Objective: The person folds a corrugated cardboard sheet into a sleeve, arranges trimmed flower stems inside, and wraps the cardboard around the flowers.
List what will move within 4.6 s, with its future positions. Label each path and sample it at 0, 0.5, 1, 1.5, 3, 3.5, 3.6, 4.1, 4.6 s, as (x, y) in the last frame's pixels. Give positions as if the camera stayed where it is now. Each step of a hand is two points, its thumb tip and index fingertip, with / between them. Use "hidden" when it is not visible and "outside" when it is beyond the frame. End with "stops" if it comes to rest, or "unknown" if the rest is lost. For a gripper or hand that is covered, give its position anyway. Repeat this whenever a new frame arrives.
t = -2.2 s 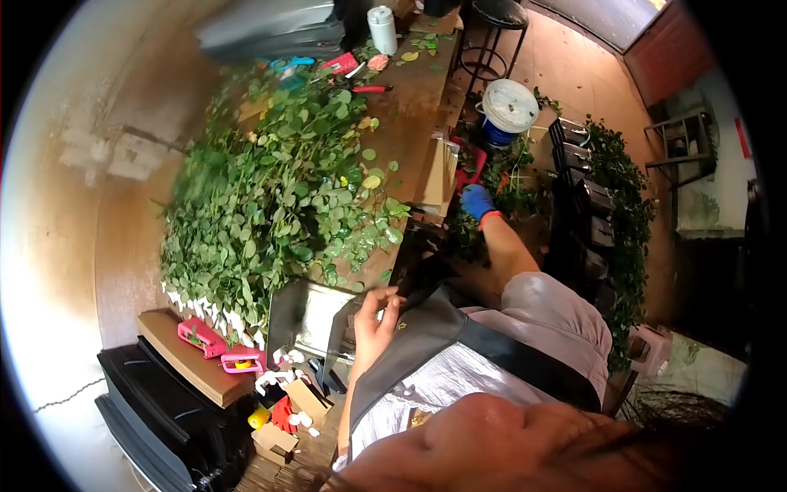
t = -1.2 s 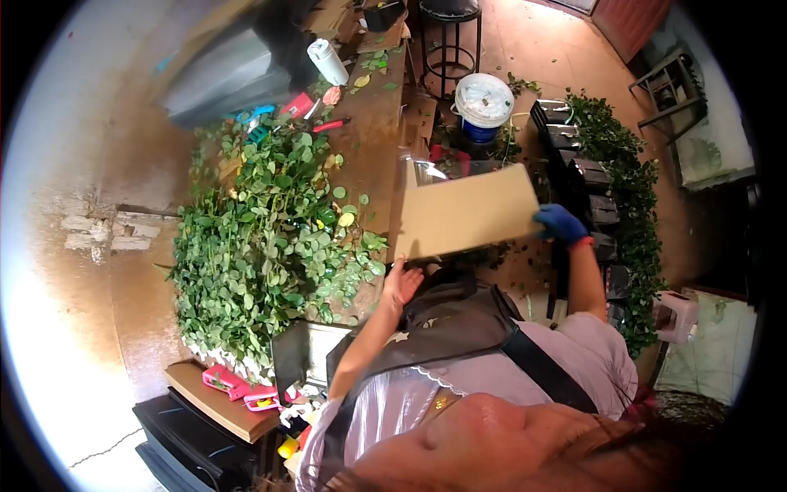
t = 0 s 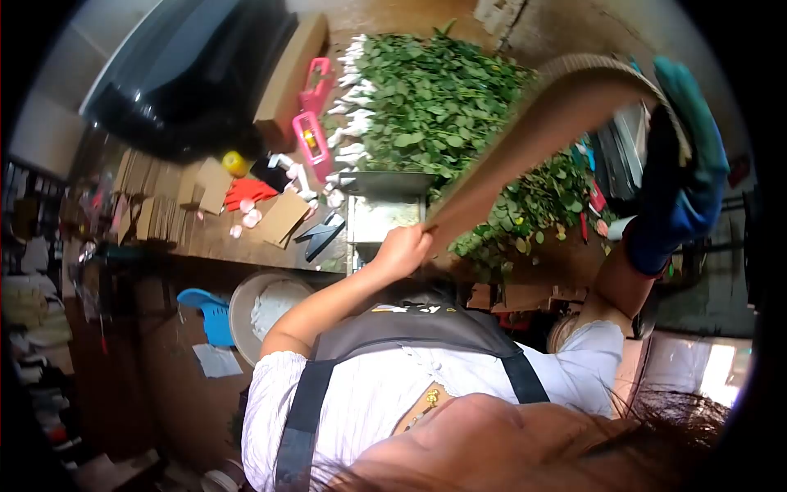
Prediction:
corrugated cardboard sheet: (541, 129) (383, 232) (387, 216) (389, 215) (383, 210) (385, 210) (384, 210) (389, 214) (390, 214)
small cardboard piece: (283, 216) (283, 216) (283, 216) (283, 216) (371, 221) (378, 221) stops
left hand: (434, 232)/(430, 230) (342, 224)/(347, 250) (386, 237)/(388, 203) (385, 235)/(387, 201) (350, 224)/(351, 207) (366, 241)/(376, 213) stops
right hand: (663, 129)/(675, 85) (378, 172)/(383, 167) (359, 165)/(347, 149) (368, 191)/(356, 158) (377, 223)/(388, 233) (381, 226)/(390, 225) (382, 222)/(390, 222) (474, 152)/(472, 141) (472, 194)/(471, 190)

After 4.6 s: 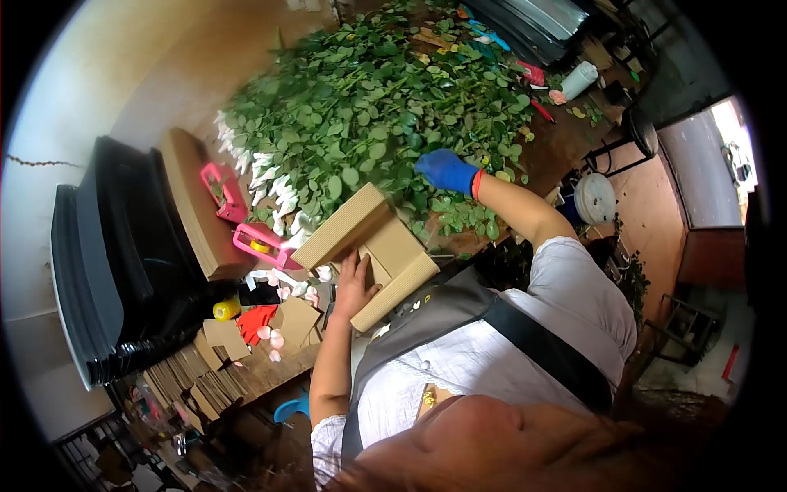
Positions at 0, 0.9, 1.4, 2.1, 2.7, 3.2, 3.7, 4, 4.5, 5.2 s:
corrugated cardboard sheet: (375, 252) (386, 261) (371, 253) (371, 250) (367, 248) (364, 248) (370, 252) (363, 242) stops
small cardboard piece: (373, 268) (369, 268) (364, 262) (360, 258) (360, 258) hidden hidden hidden hidden hidden
leafy rose stem: (375, 178) (343, 186) (416, 247) (413, 249) (413, 249) hidden hidden hidden hidden hidden
leafy rose stem: hidden hidden hidden (339, 134) (410, 235) hidden hidden hidden hidden hidden
leafy rose stem: hidden hidden hidden hidden hidden (325, 139) (370, 220) (409, 233) hidden hidden
leafy rose stem: hidden hidden hidden hidden hidden hidden hidden hidden (321, 140) (404, 222)
left hand: (378, 288)/(366, 257) (376, 284)/(364, 264) (380, 287)/(365, 262) (380, 287)/(376, 276) (377, 283)/(368, 266) (370, 280)/(366, 268) (369, 276)/(367, 271) (371, 275)/(356, 254) (371, 274)/(357, 257) (364, 267)/(351, 252)
right hand: (427, 173)/(423, 170) (415, 135)/(395, 126) (468, 216)/(461, 216) (387, 112)/(371, 105) (430, 188)/(419, 184) (351, 114)/(346, 111) (424, 177)/(408, 171) (450, 200)/(442, 203) (345, 113)/(336, 109) (443, 199)/(438, 194)

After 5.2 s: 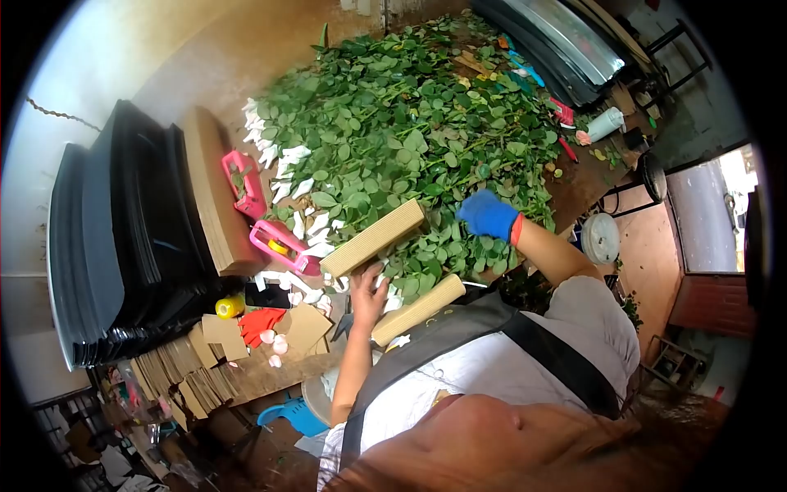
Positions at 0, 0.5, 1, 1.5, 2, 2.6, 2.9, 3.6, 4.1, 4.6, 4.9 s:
corrugated cardboard sheet: (387, 258) (383, 250) (384, 254) (385, 252) (389, 255) (390, 261) (392, 263) (399, 291) stops
leafy rose stem: hidden (353, 142) (379, 193) (374, 204) hidden hidden hidden hidden hidden hidden hidden
leafy rose stem: hidden hidden hidden hidden (354, 144) (372, 191) (362, 191) (425, 243) (399, 249) (397, 249) hidden
white bud net sleeves: hidden hidden hidden hidden hidden hidden hidden (378, 282) (378, 282) (375, 280) (359, 276)
left hand: (385, 282)/(375, 266) (387, 279)/(378, 265) (386, 281)/(378, 265) (387, 279)/(379, 264) (388, 280)/(379, 265) (387, 279)/(378, 265) (386, 280)/(377, 264) (386, 278)/(373, 272) (365, 268)/(368, 272) (362, 276)/(356, 282) (343, 283)/(346, 284)
right hand: (472, 224)/(466, 218) (386, 130)/(374, 125) (424, 172)/(412, 173) (392, 154)/(388, 147) (394, 118)/(375, 112) (416, 153)/(403, 150) (403, 167)/(384, 163) (454, 221)/(443, 210) (395, 257)/(396, 246) stops

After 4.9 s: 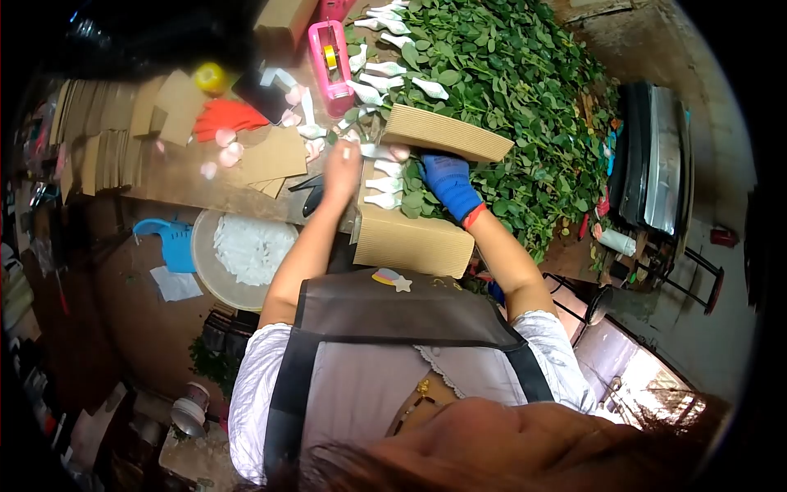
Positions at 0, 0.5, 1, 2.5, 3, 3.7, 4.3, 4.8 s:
white bud net sleeves: (373, 151) (359, 181) (349, 211) (325, 192) hidden hidden hidden hidden
left hand: (356, 144)/(354, 148) (361, 155)/(360, 158) (362, 176)/(361, 180) (313, 188)/(313, 199) (383, 198)/(374, 153) (390, 190)/(381, 157) (392, 178)/(381, 167) (395, 168)/(379, 153)
right hand: (418, 161)/(424, 154) (411, 180)/(421, 150) (408, 190)/(419, 149) (414, 205)/(410, 201) (401, 199)/(391, 195) (406, 184)/(410, 181) (407, 179)/(408, 171) (405, 172)/(406, 166)

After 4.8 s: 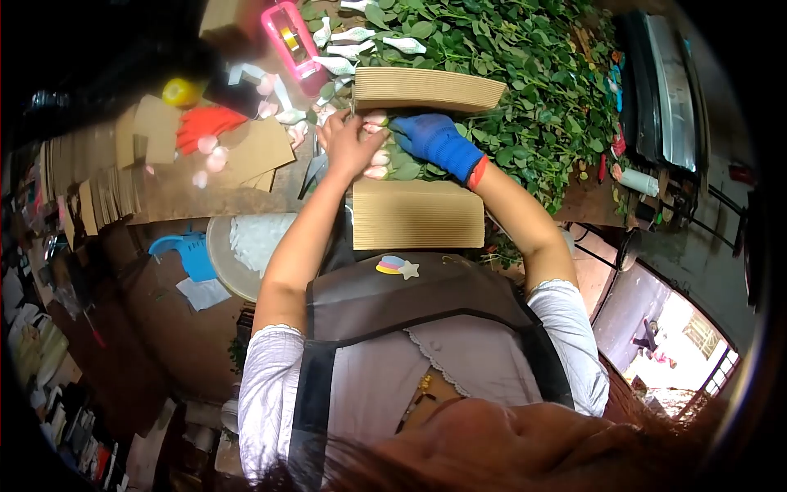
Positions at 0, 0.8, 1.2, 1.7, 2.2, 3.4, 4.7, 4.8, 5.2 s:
corrugated cardboard sheet: (418, 166) (418, 166) (411, 136) (414, 134) (416, 202) (416, 202) hidden hidden hidden
corrugated cardboard sheet: hidden hidden hidden outside (321, 10) (413, 97) (417, 89) (418, 89) (412, 95)
small cardboard piece: (258, 150) (258, 150) (258, 150) (258, 150) (258, 150) (258, 150) (309, 186) (362, 158) (386, 145)
left hand: (385, 136)/(366, 122) (381, 137)/(365, 125) (284, 137)/(282, 128) (219, 13)/(201, 23) (357, 154)/(354, 140) (398, 150)/(416, 126) (397, 150)/(409, 120) (403, 160)/(415, 127) (361, 158)/(365, 130)
right hand: (396, 137)/(397, 131) (383, 154)/(373, 123) (386, 211)/(370, 187) (387, 212)/(374, 186) (399, 138)/(374, 106) (410, 169)/(403, 165) (331, 172)/(326, 158) (384, 170)/(392, 166) (398, 154)/(412, 164)

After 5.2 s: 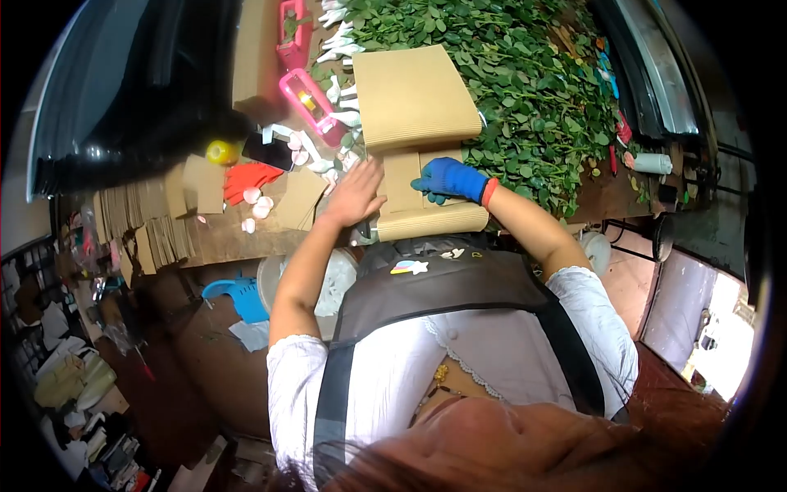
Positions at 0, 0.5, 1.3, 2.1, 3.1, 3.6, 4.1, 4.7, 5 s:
corrugated cardboard sheet: (416, 133) (422, 129) (419, 148) (415, 145) (416, 145) (413, 141) (423, 159) (417, 149) (414, 147)
leafy rose stem: hidden hidden (468, 77) (476, 183) (476, 183) hidden hidden hidden hidden
leafy rose stem: hidden hidden hidden hidden hidden (411, 56) (455, 174) (456, 183) (465, 179)
left hand: (383, 194)/(382, 169) (403, 195)/(403, 181) (400, 188)/(406, 178) (407, 206)/(406, 181) (398, 200)/(404, 181) (409, 210)/(411, 197) (399, 205)/(399, 192) (407, 196)/(399, 173) (406, 196)/(400, 173)
right hand: (413, 186)/(428, 193) (423, 183)/(430, 181) (482, 87)/(483, 71) (493, 157)/(490, 157) (513, 195)/(503, 191) (439, 48)/(436, 42) (498, 164)/(488, 158) (495, 178)/(495, 178) (463, 29)/(457, 19)

